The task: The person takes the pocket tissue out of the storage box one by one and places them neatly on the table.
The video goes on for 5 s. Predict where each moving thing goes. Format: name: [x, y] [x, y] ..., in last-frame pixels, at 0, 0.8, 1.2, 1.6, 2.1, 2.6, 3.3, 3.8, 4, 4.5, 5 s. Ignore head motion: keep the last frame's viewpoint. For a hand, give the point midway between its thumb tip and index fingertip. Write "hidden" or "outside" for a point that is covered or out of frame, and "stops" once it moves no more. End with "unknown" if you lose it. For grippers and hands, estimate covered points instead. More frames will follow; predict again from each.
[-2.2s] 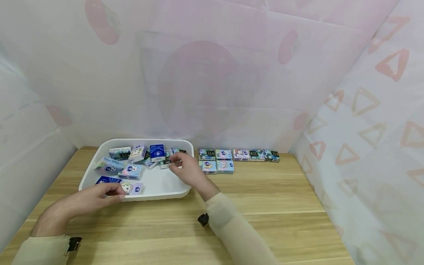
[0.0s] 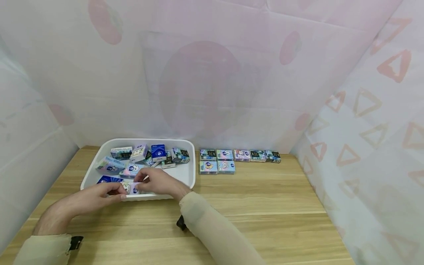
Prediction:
lilac cartoon tissue pack: [133, 188] [139, 181] [151, 175] [164, 171] [181, 168] [198, 165] [222, 157] [239, 157] [244, 158] [246, 165] [244, 166]
right hand: [130, 186] [139, 175] [151, 168] [163, 163] [181, 159] [199, 157] [224, 151] [239, 151] [244, 153] [245, 159] [243, 160]

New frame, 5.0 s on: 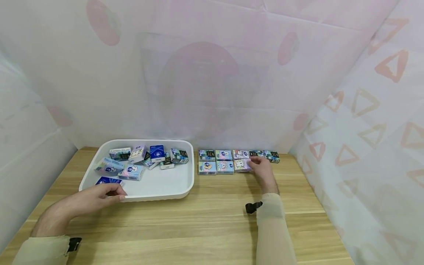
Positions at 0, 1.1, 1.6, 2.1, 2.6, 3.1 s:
right hand: [242, 160] [243, 155] [240, 155] [220, 151] [198, 153] [169, 158]

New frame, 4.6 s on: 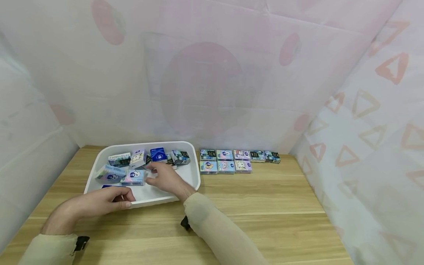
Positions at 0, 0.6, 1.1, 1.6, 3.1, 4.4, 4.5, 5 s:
light blue cartoon tissue pack: [134, 177] [134, 177] [133, 178] [135, 180] [182, 159] [234, 152] [237, 153] [250, 153]
right hand: [140, 174] [131, 179] [132, 183] [133, 186] [178, 162] [229, 152] [231, 152] [245, 152]

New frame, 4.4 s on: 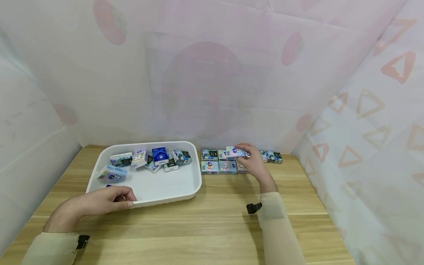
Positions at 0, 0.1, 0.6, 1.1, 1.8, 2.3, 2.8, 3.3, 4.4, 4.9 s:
light blue cartoon tissue pack: [235, 152] [238, 153] [252, 153] [264, 159] [264, 165] stops
left hand: [129, 204] [129, 204] [129, 204] [129, 204] [129, 204] [129, 204] [129, 204] [129, 204] [115, 173] [89, 164]
right hand: [231, 152] [233, 152] [247, 152] [260, 157] [258, 163] [258, 167] [258, 166] [249, 151] [215, 153] [201, 158]

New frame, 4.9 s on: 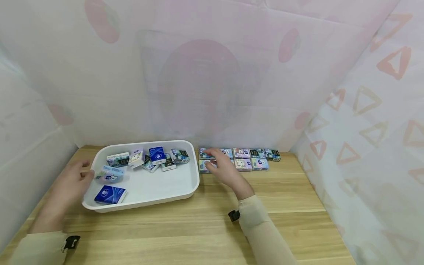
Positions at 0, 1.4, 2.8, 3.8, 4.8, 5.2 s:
teal and black tissue pack: [180, 156] hidden [181, 152] [197, 148] [238, 143] [254, 145]
right hand: [199, 157] [165, 157] [171, 153] [197, 141] [240, 139] [255, 141]

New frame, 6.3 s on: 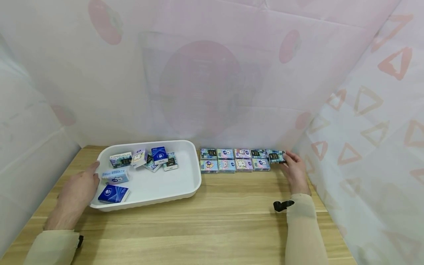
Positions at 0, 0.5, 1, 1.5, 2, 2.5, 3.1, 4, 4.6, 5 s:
left hand: [91, 169] [91, 169] [91, 169] [91, 169] [91, 169] [92, 169] [91, 169] [96, 160] stops
right hand: [279, 152] [278, 157] [274, 160] [274, 157] [259, 149] [233, 147] [205, 149] [172, 151] [156, 155] [149, 158]

